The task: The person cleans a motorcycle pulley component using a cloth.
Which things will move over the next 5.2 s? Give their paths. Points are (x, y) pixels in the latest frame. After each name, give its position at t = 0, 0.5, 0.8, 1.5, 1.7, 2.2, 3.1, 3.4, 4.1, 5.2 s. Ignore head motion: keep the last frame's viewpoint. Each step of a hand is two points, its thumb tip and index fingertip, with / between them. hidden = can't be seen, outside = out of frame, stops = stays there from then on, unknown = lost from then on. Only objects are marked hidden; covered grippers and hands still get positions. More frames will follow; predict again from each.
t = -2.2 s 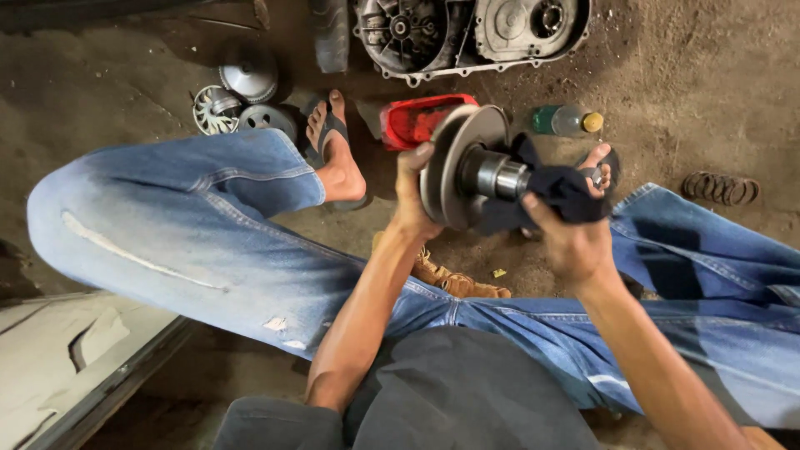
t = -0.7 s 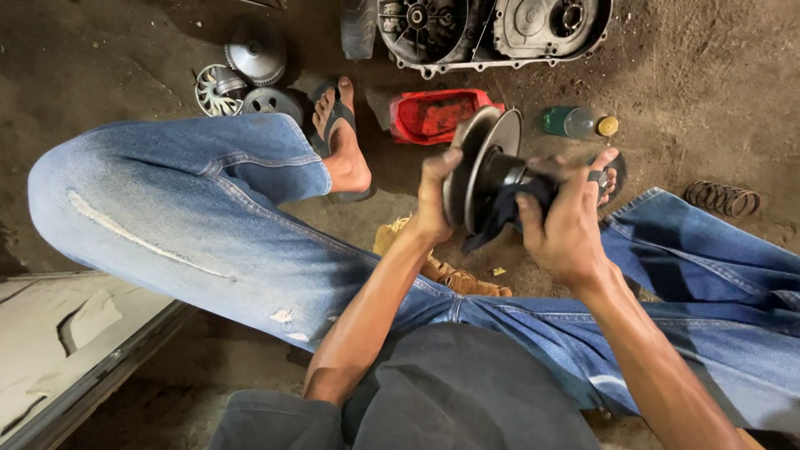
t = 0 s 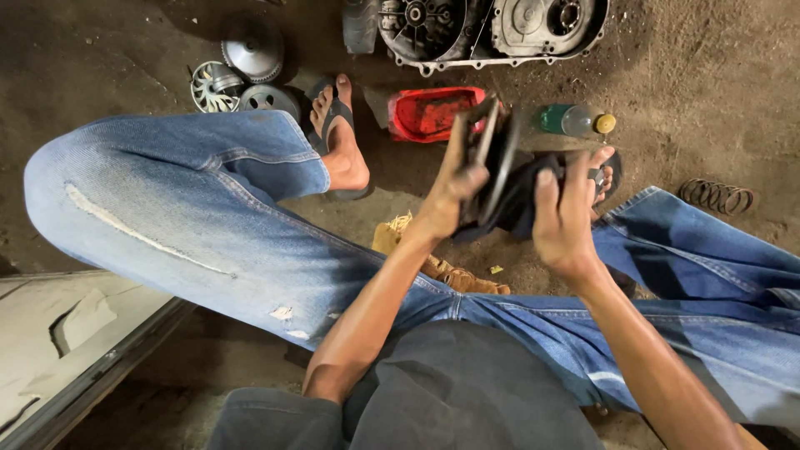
metal pulley assembly: (490, 166) (491, 168) (492, 170) (474, 162) (484, 166) (484, 169) (486, 173) (492, 170) (493, 174) (479, 151)
dark cloth: (522, 200) (521, 194) (521, 205) (534, 185) (534, 179) (545, 174) (526, 165) (537, 167) (598, 143) (492, 208)
left hand: (478, 176)/(464, 114) (473, 165)/(475, 122) (472, 172)/(478, 121) (431, 142)/(482, 131) (445, 153)/(495, 132) (460, 167)/(466, 119) (464, 140)/(519, 144) (474, 135)/(520, 144) (461, 130)/(512, 134) (426, 129)/(478, 116)
right hand: (538, 177)/(575, 143) (528, 197)/(548, 163) (568, 173)/(556, 158) (550, 199)/(543, 159) (525, 196)/(570, 143) (538, 176)/(567, 152) (521, 212)/(509, 189) (527, 227)/(515, 204) (638, 130)/(616, 136) (488, 227)/(492, 193)

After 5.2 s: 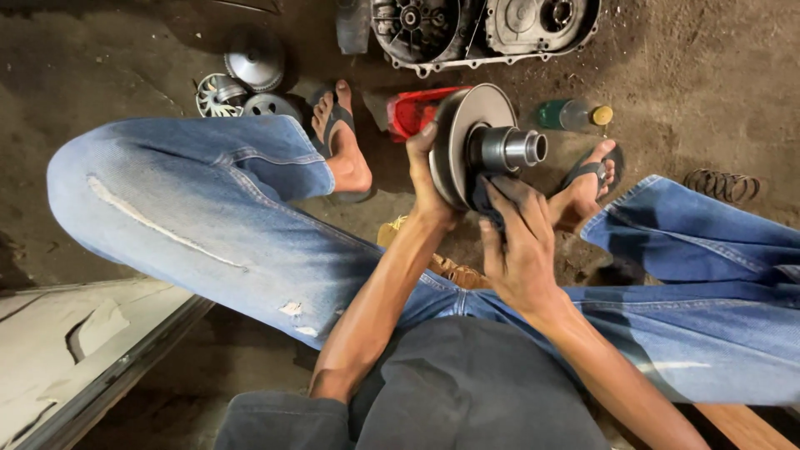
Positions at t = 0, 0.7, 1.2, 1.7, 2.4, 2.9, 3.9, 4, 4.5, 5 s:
metal pulley assembly: (476, 148) (476, 145) (474, 148) (478, 150) (459, 143) (475, 161) (478, 165) (486, 173) (483, 165) (473, 154)
dark cloth: (490, 200) (478, 195) (485, 203) (527, 159) (492, 143) (501, 153) (506, 161) (519, 172) (525, 126) (503, 203)
left hand: (424, 127)/(474, 114) (420, 131)/(470, 111) (410, 124)/(470, 105) (424, 126)/(481, 111) (418, 118)/(466, 102) (443, 124)/(485, 116) (444, 126)/(501, 132) (460, 131)/(510, 135) (425, 122)/(495, 108) (414, 121)/(469, 107)
right hand: (487, 219)/(489, 185) (467, 210)/(469, 175) (478, 231)/(480, 193) (522, 183)/(530, 147) (480, 198)/(464, 161) (491, 163)/(504, 144) (505, 198)/(492, 180) (509, 169)/(512, 148) (533, 165)/(508, 129) (485, 226)/(509, 195)

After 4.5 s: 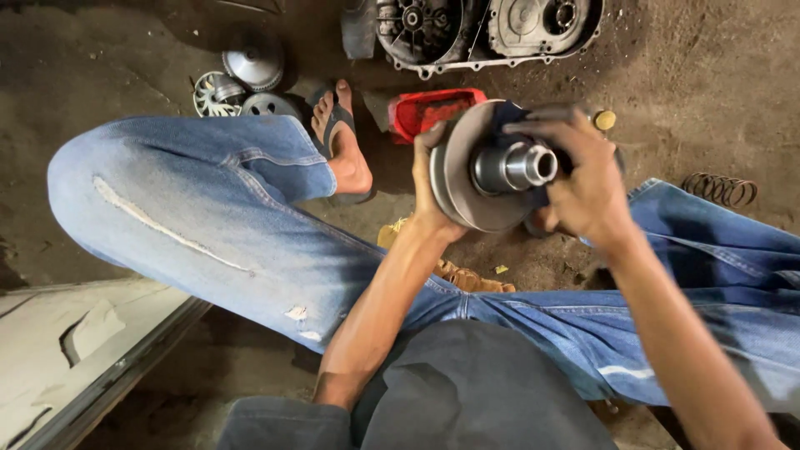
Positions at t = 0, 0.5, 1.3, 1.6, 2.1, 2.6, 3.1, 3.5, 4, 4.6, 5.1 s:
metal pulley assembly: (488, 166) (477, 155) (474, 155) (470, 153) (486, 173) (472, 176) (474, 184) (485, 164) (467, 156) (470, 155) (515, 172)
dark cloth: (531, 127) (509, 206) (547, 186) (494, 206) (638, 121) (545, 148) (547, 148) (484, 223) (511, 203) (500, 219) (541, 247)
left hand: (429, 122)/(500, 109) (417, 121)/(473, 107) (411, 120)/(471, 107) (403, 123)/(464, 113) (420, 123)/(492, 110) (412, 130)/(474, 118) (434, 130)/(490, 126) (420, 130)/(482, 124) (404, 129)/(460, 107) (416, 132)/(472, 118) (532, 203)/(530, 107)
right hand: (539, 167)/(514, 130) (490, 229)/(514, 198) (530, 200)/(534, 182) (483, 243)/(472, 215) (651, 127)/(656, 100) (549, 219)/(537, 192) (554, 229)/(527, 175) (491, 253)/(480, 219) (503, 242)/(500, 212) (510, 237)/(507, 206) (526, 217)/(525, 178)

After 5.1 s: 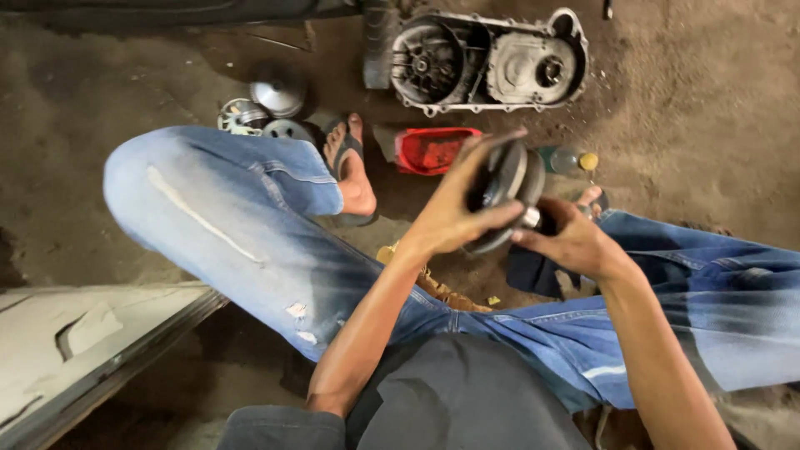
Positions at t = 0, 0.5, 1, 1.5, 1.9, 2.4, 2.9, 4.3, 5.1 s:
metal pulley assembly: (506, 194) (518, 197) (549, 186) (511, 220) (479, 196) (454, 176) (461, 164) (468, 163) (453, 174)
dark cloth: (532, 266) (527, 265) (524, 271) (502, 293) (517, 266) (545, 200) (562, 179) (619, 272) (547, 193)
plastic bottle with yellow cap: (565, 160) (565, 160) (565, 160) (565, 160) (565, 160) (572, 154) (580, 124) (504, 181) (566, 149)
left hand: (518, 216)/(515, 135) (543, 243)/(534, 125) (525, 269)/(530, 179) (501, 263)/(501, 216) (504, 254)/(502, 208) (426, 229)/(421, 191) (408, 232)/(399, 194) (485, 172)/(461, 131) (493, 184)/(479, 149)
right hand: (518, 237)/(517, 203) (529, 233)/(520, 211) (526, 239)/(521, 210) (515, 278)/(502, 252) (514, 245)/(509, 213) (544, 170)/(578, 160) (560, 146)/(588, 126) (562, 250)/(562, 203) (560, 164)/(569, 147)

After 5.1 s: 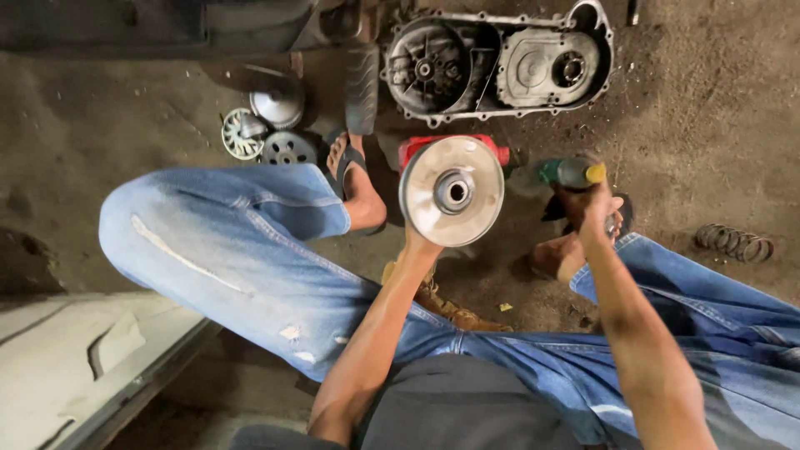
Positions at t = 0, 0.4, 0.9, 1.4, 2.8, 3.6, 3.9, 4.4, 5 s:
metal pulley assembly: (452, 191) (457, 182) (470, 161) (472, 184) (457, 176) (462, 182) (462, 186) (468, 188) (474, 201)
dark cloth: (559, 209) (569, 228) (527, 242) (547, 197) (538, 209) (548, 195) (550, 192) (538, 216) (543, 182)
plastic bottle with yellow cap: (570, 172) (616, 159) stops
left hand: (492, 204)/(480, 168) (452, 198)/(444, 162) (433, 209)/(428, 174) (436, 210)/(435, 175) (434, 222)/(437, 188) (435, 220)/(442, 185) (435, 220)/(444, 186) (460, 207)/(472, 167) (478, 210)/(495, 165)
right hand: (573, 181)/(586, 163) (559, 196)/(569, 173) (516, 237)/(526, 211) (534, 204)/(555, 180) (505, 234)/(498, 206) (528, 211)/(522, 176) (526, 210)/(521, 179) (522, 228)/(517, 193) (530, 202)/(519, 163)

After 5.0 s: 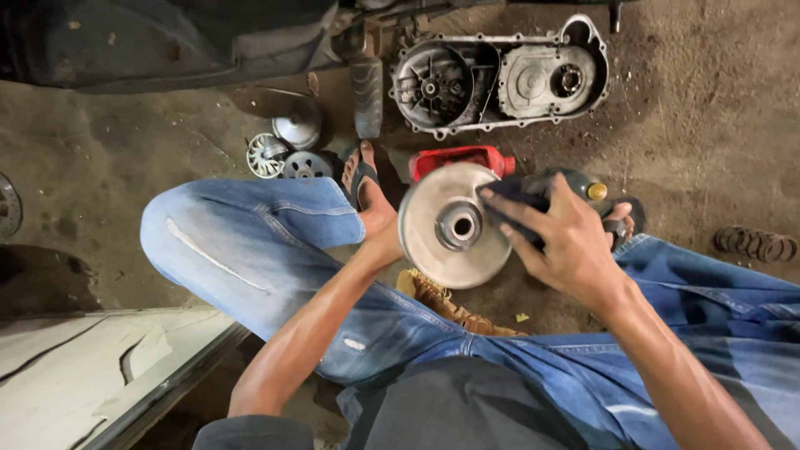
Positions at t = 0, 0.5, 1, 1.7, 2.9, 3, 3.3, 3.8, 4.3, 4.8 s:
metal pulley assembly: (458, 225) (466, 240) (462, 234) (456, 225) (451, 222) (446, 214) (460, 229) (475, 240) stops
dark cloth: (515, 206) (513, 210) (522, 204) (527, 236) (521, 232) (514, 233) (531, 202) (518, 213) (511, 203) (508, 200)
left hand: (461, 234)/(476, 188) (471, 255)/(489, 190) (471, 258)/(490, 193) (464, 225)/(481, 189) (468, 237)/(480, 184) (464, 228)/(479, 184) (463, 228)/(479, 188) (479, 251)/(488, 200) (480, 244)/(489, 193) (484, 258)/(493, 186)
right hand: (506, 225)/(488, 191) (507, 239)/(481, 210) (516, 236)/(491, 204) (516, 242)/(496, 211) (520, 230)/(503, 196) (516, 233)/(498, 206) (509, 230)/(495, 193) (498, 233)/(492, 208) (501, 229)/(489, 209) (489, 248)/(465, 236)

